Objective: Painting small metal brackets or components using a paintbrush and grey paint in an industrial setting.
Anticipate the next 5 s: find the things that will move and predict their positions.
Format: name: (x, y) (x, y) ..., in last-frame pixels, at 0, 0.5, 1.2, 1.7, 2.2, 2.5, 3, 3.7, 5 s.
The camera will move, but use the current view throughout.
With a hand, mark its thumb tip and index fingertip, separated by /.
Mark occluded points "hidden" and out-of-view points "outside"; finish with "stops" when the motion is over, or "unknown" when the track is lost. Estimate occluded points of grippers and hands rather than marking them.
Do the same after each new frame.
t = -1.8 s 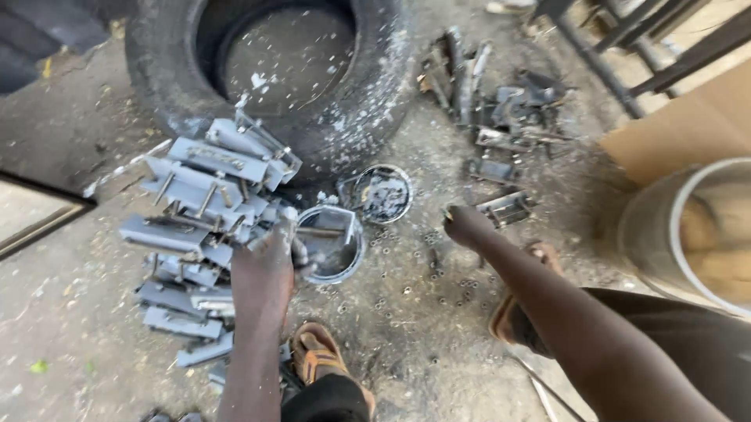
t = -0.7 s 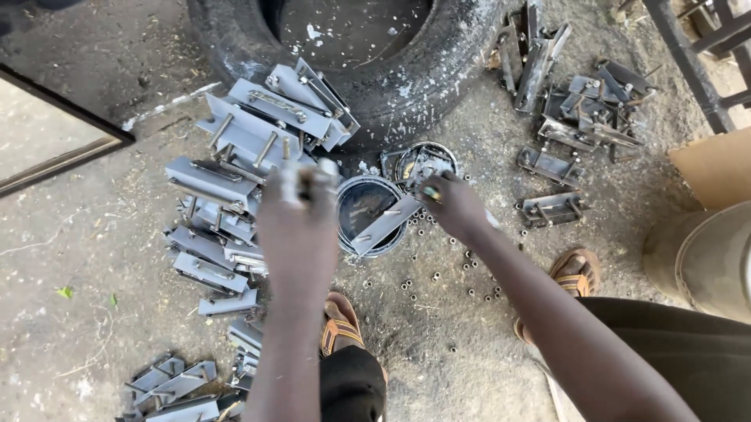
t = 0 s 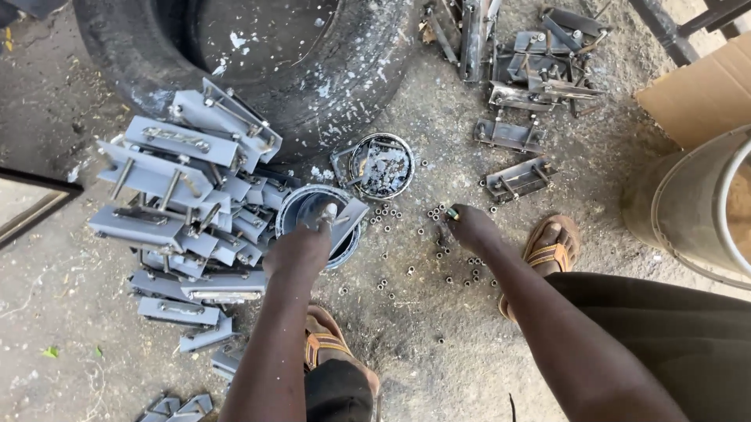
green-handled paintbrush: (458, 217) (479, 241) (434, 126) (474, 221) (462, 197) (451, 203) (449, 208) (447, 206) (443, 173)
grey painted angle bracket: (345, 225) (338, 235) (293, 207) (278, 191) (300, 173) (305, 174) (312, 170) (314, 169) (323, 170)
square U-bolt clamp: (441, 234) (441, 234) (406, 127) (410, 171) (408, 157) (396, 166) (391, 171) (390, 186) (409, 160)
left hand: (325, 228)/(310, 242) (328, 221)/(309, 244) (250, 232)/(301, 247) (262, 238)/(304, 242) (281, 221)/(321, 221) (243, 234)/(334, 225) (298, 219)/(344, 218) (288, 213)/(346, 215) (307, 211)/(345, 216)
right hand: (444, 223)/(443, 223) (463, 245)/(464, 236) (421, 135)/(407, 128) (425, 159)/(406, 153) (397, 121)/(399, 147) (392, 134)/(390, 150) (378, 131)/(388, 169) (376, 154)/(335, 99) (416, 84)/(392, 66)

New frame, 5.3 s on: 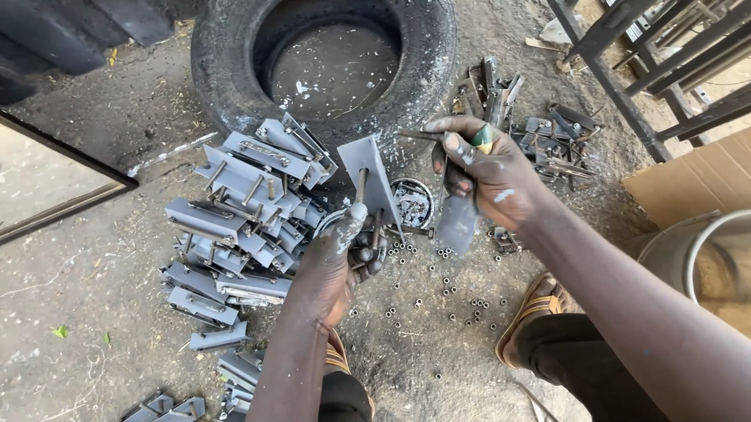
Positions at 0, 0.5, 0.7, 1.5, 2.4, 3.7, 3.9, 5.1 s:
green-handled paintbrush: (464, 202) (449, 215) (464, 202) (534, 199) (395, 203) (511, 247) (506, 251) (516, 209)
grey painted angle bracket: (372, 188) (395, 205) (398, 200) (371, 205) (330, 247) (389, 186) (391, 188) (346, 181)
square U-bolt clamp: (441, 182) (433, 209) (467, 187) (504, 187) hidden (464, 185) (460, 190) (500, 127)
left hand: (363, 213)/(375, 228) (375, 231)/(379, 243) (379, 223)/(398, 241) (299, 226)/(358, 258) (297, 263)/(345, 262) (340, 205)/(395, 220) (349, 203)/(398, 223) (312, 191)/(363, 204)
right hand: (451, 141)/(436, 127) (441, 157)/(431, 153) (454, 137)/(441, 132) (513, 140)/(478, 125) (388, 206)/(399, 212) (468, 188)/(451, 190) (462, 192)/(446, 195) (505, 146)/(495, 145)

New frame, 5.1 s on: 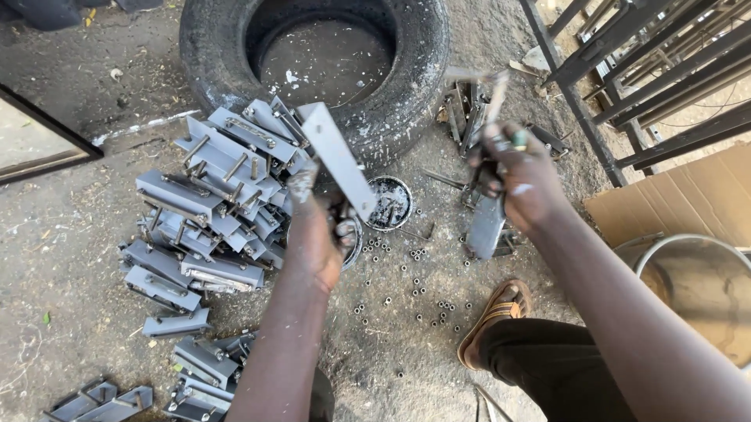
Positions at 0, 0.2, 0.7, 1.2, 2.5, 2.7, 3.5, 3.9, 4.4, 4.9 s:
green-handled paintbrush: (493, 205) (471, 213) (430, 248) (432, 296) (463, 242) (460, 230) (453, 231) (457, 226) (451, 229) (449, 229)
grey painted angle bracket: (337, 161) (311, 155) (334, 171) (347, 169) (376, 183) (382, 176) (378, 178) (375, 175) (383, 178) (391, 182)
square U-bolt clamp: (486, 127) (444, 185) (412, 183) stops
square U-bolt clamp: hidden hidden hidden hidden (441, 186) (435, 175) (427, 192) (434, 187) (430, 193) (424, 202)
left hand: (303, 164)/(349, 187) (279, 161)/(323, 185) (290, 180)/(333, 201) (297, 178)/(324, 202) (336, 183)/(367, 208) (337, 182)/(365, 207) (336, 179)/(370, 205) (332, 176)/(371, 209) (342, 176)/(378, 215) (362, 178)/(395, 218)
right hand: (489, 145)/(479, 143) (457, 184)/(456, 174) (406, 234)/(407, 230) (417, 287)/(419, 295) (439, 166)/(429, 181) (437, 165)/(426, 181) (426, 171)/(416, 182) (435, 162)/(429, 177) (428, 162)/(421, 183) (420, 171)/(402, 144)

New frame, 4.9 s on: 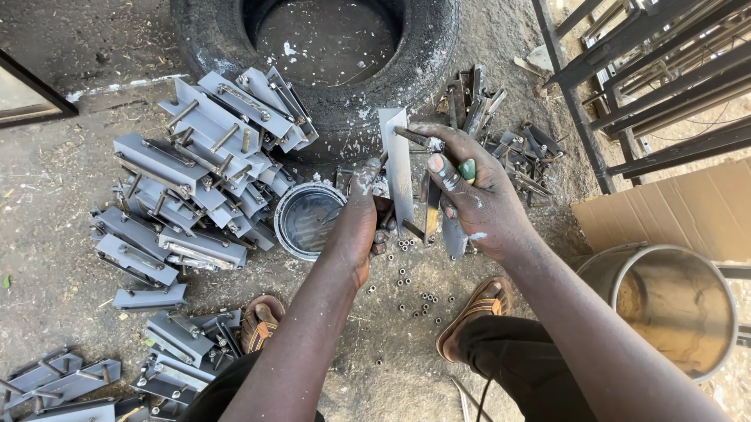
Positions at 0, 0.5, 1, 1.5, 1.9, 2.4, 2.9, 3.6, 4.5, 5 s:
green-handled paintbrush: (456, 220) (466, 217) (483, 209) (487, 217) (497, 202) (495, 200) (485, 215) (473, 202) (443, 205) (444, 200)
grey painted angle bracket: (397, 168) (401, 171) (412, 165) (408, 166) (395, 156) (391, 162) (403, 174) (401, 183) (400, 180) (410, 184)
square U-bolt clamp: (433, 191) (441, 191) (459, 174) (439, 185) (441, 163) (438, 168) (432, 192) (430, 205) (418, 205) (417, 201)
left hand: (367, 161)/(396, 205) (366, 165)/(390, 204) (347, 169)/(372, 196) (357, 161)/(388, 191) (363, 162)/(394, 187) (355, 170)/(382, 192) (358, 172)/(393, 196) (359, 177)/(393, 209) (375, 208)/(376, 204) (377, 191)/(400, 224)
right hand: (433, 157)/(415, 128) (438, 150)/(423, 129) (457, 145)/(466, 105) (434, 163)/(439, 124) (445, 172)/(438, 119) (434, 178)/(437, 122) (436, 213)/(434, 154) (429, 228)/(422, 162) (406, 243)/(415, 165) (412, 232)/(411, 170)

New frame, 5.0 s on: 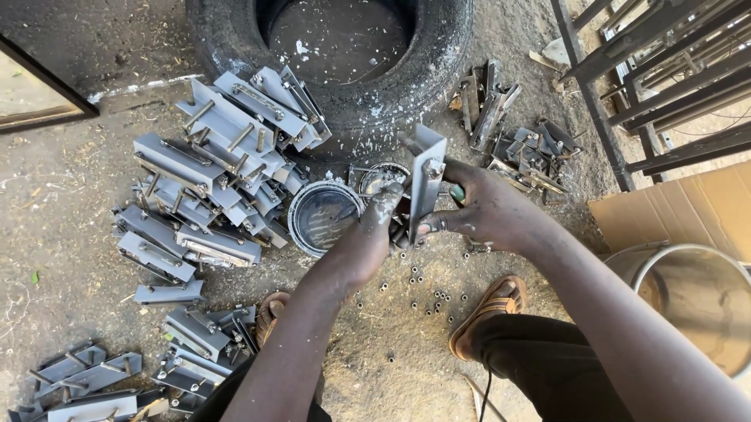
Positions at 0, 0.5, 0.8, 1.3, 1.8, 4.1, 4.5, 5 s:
green-handled paintbrush: (460, 196) (461, 187) (452, 190) (423, 224) (486, 174) (539, 229) (552, 182) (572, 189)
grey painted angle bracket: (425, 179) (426, 175) (314, 155) (186, 304) hidden hidden hidden hidden
square U-bolt clamp: (432, 197) (441, 183) (340, 168) (218, 322) hidden hidden hidden hidden
unpainted steel angle bracket: hidden hidden hidden hidden hidden (543, 184) (529, 164) (540, 177)
left hand: (393, 187)/(415, 219) (406, 178)/(409, 206) (289, 172)/(335, 195) (154, 293)/(196, 306) (135, 301)/(150, 312) unknown
right hand: (427, 227)/(425, 165) (421, 214)/(421, 176) (424, 212)/(413, 182) (405, 241)/(395, 222) (468, 185)/(465, 174) (511, 202)/(513, 190) (510, 170)/(510, 150) (550, 164)/(550, 150)

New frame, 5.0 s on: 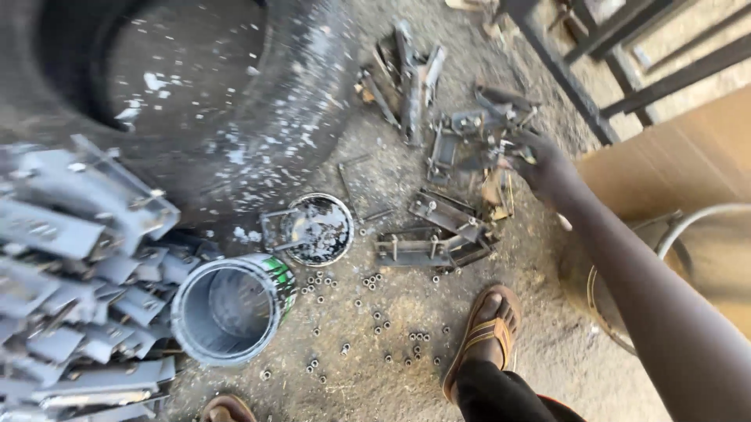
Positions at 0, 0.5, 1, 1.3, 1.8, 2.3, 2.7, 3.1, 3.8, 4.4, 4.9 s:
green-handled paintbrush: (542, 185) outside outside (339, 400) outside outside outside outside outside outside outside
unpainted steel angle bracket: (498, 178) outside outside (252, 404) outside outside outside outside outside (237, 389) (120, 401)
square U-bolt clamp: hidden hidden hidden (303, 408) outside outside outside outside outside outside outside
right hand: (505, 159)/(501, 139) outside outside (304, 421)/(303, 404) outside outside outside outside (317, 420)/(314, 379) outside (335, 409)/(327, 360)

